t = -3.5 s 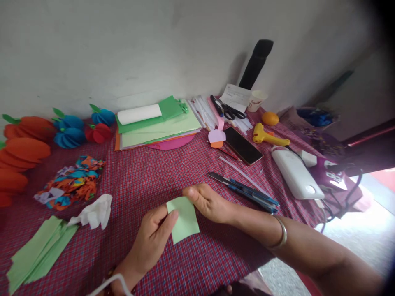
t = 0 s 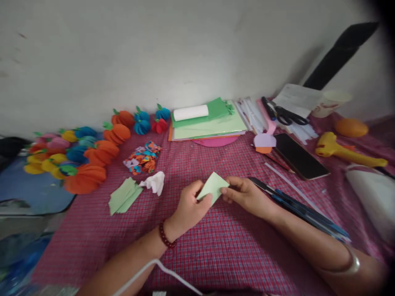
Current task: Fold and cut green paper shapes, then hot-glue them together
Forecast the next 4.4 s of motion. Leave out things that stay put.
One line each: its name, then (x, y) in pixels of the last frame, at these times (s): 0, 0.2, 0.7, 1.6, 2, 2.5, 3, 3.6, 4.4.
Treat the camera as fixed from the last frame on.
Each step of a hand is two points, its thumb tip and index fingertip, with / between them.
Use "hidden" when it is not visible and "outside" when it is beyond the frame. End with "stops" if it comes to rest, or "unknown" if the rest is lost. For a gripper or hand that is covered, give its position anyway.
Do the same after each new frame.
folded light green paper: (214, 187) (211, 187) (115, 191) hidden hidden hidden hidden hidden hidden
stack of light green papers: (125, 196) (125, 196) (125, 196) (133, 194) (133, 196) (132, 193) (96, 184) (218, 175) (210, 175)
lilac oval paper template: hidden hidden hidden hidden hidden hidden (96, 184) (216, 185) (210, 184)
left hand: (210, 195)/(210, 199) (205, 193)/(206, 188) (111, 191)/(113, 188) (123, 205)/(136, 177) (128, 202)/(137, 175) (132, 198)/(137, 190) (103, 184)/(110, 177) (217, 182)/(215, 169) (212, 185)/(200, 156)
right hand: (221, 190)/(224, 197) (220, 188)/(225, 196) (218, 189)/(221, 194) (219, 197)/(221, 203) (219, 198)/(220, 204) (220, 200)/(219, 205) (219, 199)/(217, 201) (222, 185)/(228, 186) (216, 185)/(216, 166)

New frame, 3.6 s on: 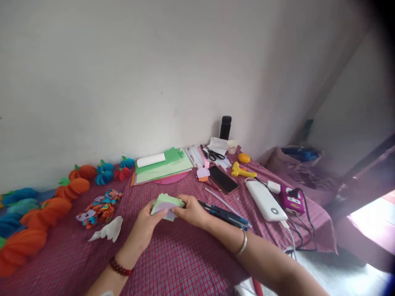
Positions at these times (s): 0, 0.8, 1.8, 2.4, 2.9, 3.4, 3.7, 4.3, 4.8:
stack of light green papers: (168, 204) (164, 207) (168, 213) (166, 213) (168, 209) (167, 209) (166, 209) (164, 206) (162, 204)
left hand: (166, 209)/(166, 200) (166, 215)/(155, 192) (159, 206)/(162, 197) (152, 208)/(159, 195) (162, 215)/(167, 211) (163, 215)/(165, 196) (165, 214)/(165, 196) (162, 211)/(160, 193) (158, 208)/(164, 202)
right hand: (170, 211)/(176, 211) (170, 215)/(170, 198) (172, 219)/(166, 208) (171, 219)/(168, 211) (172, 211)/(170, 211) (173, 209)/(171, 199) (170, 196)/(168, 199) (165, 207)/(165, 201) (160, 215)/(163, 208)

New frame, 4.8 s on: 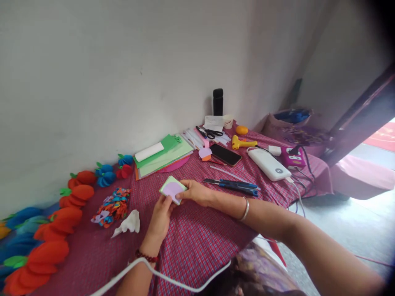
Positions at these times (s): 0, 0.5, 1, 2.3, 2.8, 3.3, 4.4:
stack of light green papers: (173, 189) (173, 200) (172, 197) (167, 198) (168, 200) (168, 198) (171, 196)
lilac oval paper template: (173, 192) (174, 203) (173, 199) (168, 199) (169, 201) (169, 200) (172, 198)
left hand: (170, 194)/(175, 187) (165, 200)/(168, 211) (173, 201)/(172, 217) (167, 198)/(172, 211) (168, 198)/(174, 212) (166, 197)/(172, 210) (167, 202)/(169, 209)
right hand: (174, 199)/(175, 193) (175, 211)/(174, 203) (175, 207)/(174, 199) unknown

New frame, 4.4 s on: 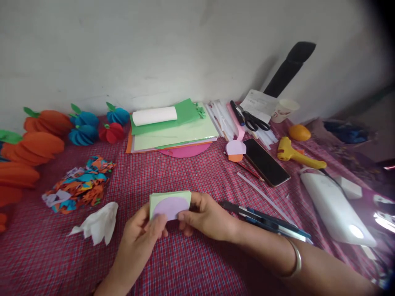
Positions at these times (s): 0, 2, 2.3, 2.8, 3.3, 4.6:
stack of light green papers: (170, 205) hidden hidden hidden (156, 209) (157, 223)
lilac oval paper template: (171, 209) hidden hidden hidden (159, 214) (156, 224)
blue and black utility knife: (267, 223) (319, 170) (336, 146) (317, 150) hidden (360, 173)
right hand: (175, 218)/(176, 214) (311, 174)/(304, 161) (339, 152)/(329, 141) (327, 156)/(316, 147) (301, 141)/(294, 132) (183, 254)/(168, 193)

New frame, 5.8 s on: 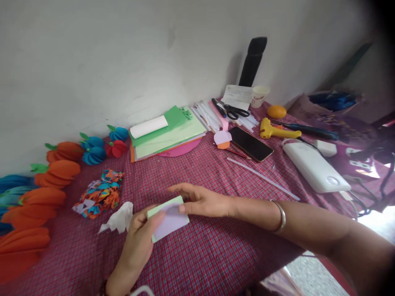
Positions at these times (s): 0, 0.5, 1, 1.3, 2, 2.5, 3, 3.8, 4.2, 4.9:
stack of light green papers: (168, 218) (174, 215) (167, 216) (168, 218) (166, 220) (166, 220) (165, 215) (170, 223) (169, 220) (177, 229)
lilac oval paper template: (170, 222) (176, 216) (172, 217) (172, 218) (172, 221) (173, 221) (174, 223) (177, 227) (176, 228) (177, 235)
left hand: (165, 213)/(164, 212) (172, 237)/(162, 194) (182, 223)/(176, 195) (171, 219)/(171, 195) (183, 232)/(183, 223) (184, 231)/(179, 216) (181, 220)/(176, 205) (186, 234)/(184, 224) (185, 230)/(182, 224) (190, 240)/(189, 212)
right hand: (177, 214)/(167, 196) (179, 211)/(180, 209) (174, 214)/(180, 211) (175, 209)/(173, 206) (176, 226)/(168, 202) (180, 224)/(164, 205) (180, 219)/(168, 204) (180, 222)/(173, 214) (178, 227)/(175, 219) (177, 231)/(175, 229)

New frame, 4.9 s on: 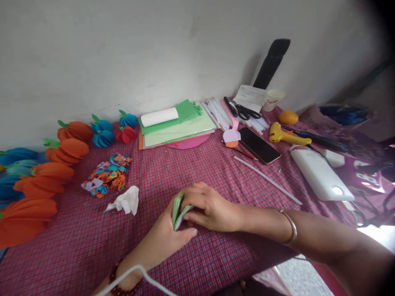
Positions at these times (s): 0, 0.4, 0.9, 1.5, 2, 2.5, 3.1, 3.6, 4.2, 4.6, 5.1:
stack of light green papers: (183, 215) (188, 202) (194, 181) (192, 184) (196, 185) (195, 185) (199, 172) (186, 173) (195, 172) stops
stack of light green papers: (177, 206) (162, 199) (82, 235) (71, 232) stops
lilac oval paper template: (180, 222) (185, 202) (192, 180) (184, 188) (183, 190) (110, 217) (88, 224) stops
left hand: (194, 227)/(195, 201) (164, 198)/(174, 199) (78, 244)/(82, 236) (187, 191)/(182, 181) (185, 194)/(187, 185) (110, 217)/(102, 219) (198, 194)/(203, 195) (181, 170)/(180, 173) (194, 187)/(194, 190) (190, 176)/(193, 173) (199, 190)/(201, 183)
right hand: (184, 217)/(182, 214) (192, 201)/(190, 199) (193, 179)/(196, 180) (194, 183)/(197, 182) (198, 174)/(198, 178) (195, 181)/(198, 178) (203, 167)/(205, 167) (193, 177)/(198, 176) (201, 174)/(206, 175) (200, 177)/(199, 175) (204, 176)/(206, 176)

